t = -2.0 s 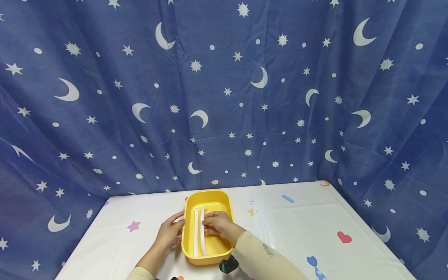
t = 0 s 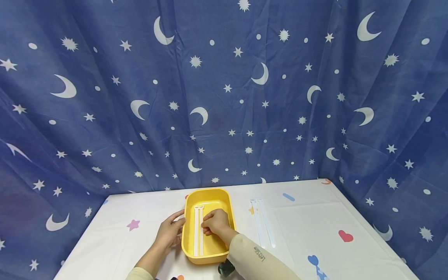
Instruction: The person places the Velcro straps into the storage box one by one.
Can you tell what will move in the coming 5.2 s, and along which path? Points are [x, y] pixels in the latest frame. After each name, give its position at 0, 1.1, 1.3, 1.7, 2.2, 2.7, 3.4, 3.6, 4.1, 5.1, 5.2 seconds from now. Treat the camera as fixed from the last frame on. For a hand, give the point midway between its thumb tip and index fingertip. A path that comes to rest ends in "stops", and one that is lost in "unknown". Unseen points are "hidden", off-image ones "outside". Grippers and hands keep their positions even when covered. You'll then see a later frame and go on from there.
right hand: [201, 224] [212, 205] [224, 198] [249, 195] [260, 204] [264, 214] stops

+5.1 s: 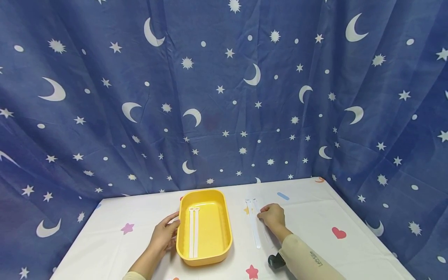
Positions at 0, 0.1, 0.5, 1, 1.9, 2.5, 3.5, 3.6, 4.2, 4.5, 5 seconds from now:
white Velcro strap: [262, 223] [262, 223] [261, 223] [262, 223] [261, 222] [257, 224] [247, 225] [245, 225] [235, 225] [227, 224] [214, 226]
right hand: [260, 215] [260, 214] [259, 214] [259, 213] [259, 212] [256, 212] [245, 213] [243, 213] [232, 211] [224, 211] [211, 213]

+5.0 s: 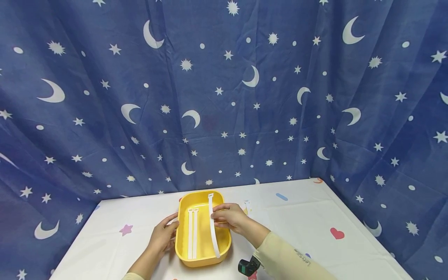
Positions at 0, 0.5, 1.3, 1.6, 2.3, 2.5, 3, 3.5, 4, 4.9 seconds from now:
white Velcro strap: [212, 225] [207, 227] [201, 227] [200, 228] [200, 230] stops
right hand: [210, 214] [205, 216] [200, 218] [199, 221] [200, 224] [200, 225] [201, 227] stops

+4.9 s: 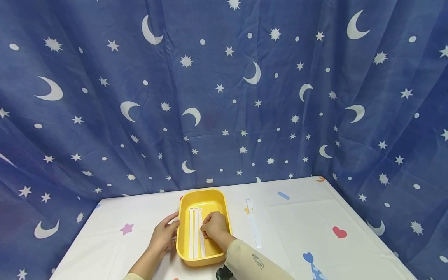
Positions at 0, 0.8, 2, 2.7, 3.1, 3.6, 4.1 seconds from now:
right hand: [202, 228] [203, 227] [211, 211] [242, 199] [251, 206] [251, 215] [251, 216]

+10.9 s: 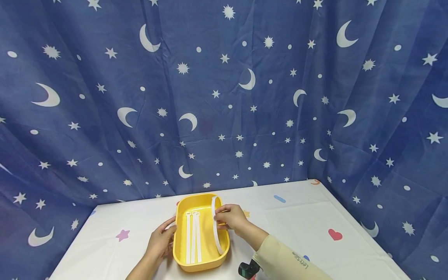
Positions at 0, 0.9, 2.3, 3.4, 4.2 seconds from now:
white Velcro strap: [215, 226] [209, 224] [203, 231] [201, 234] [201, 235]
right hand: [213, 216] [208, 217] [202, 221] [202, 228] [203, 230]

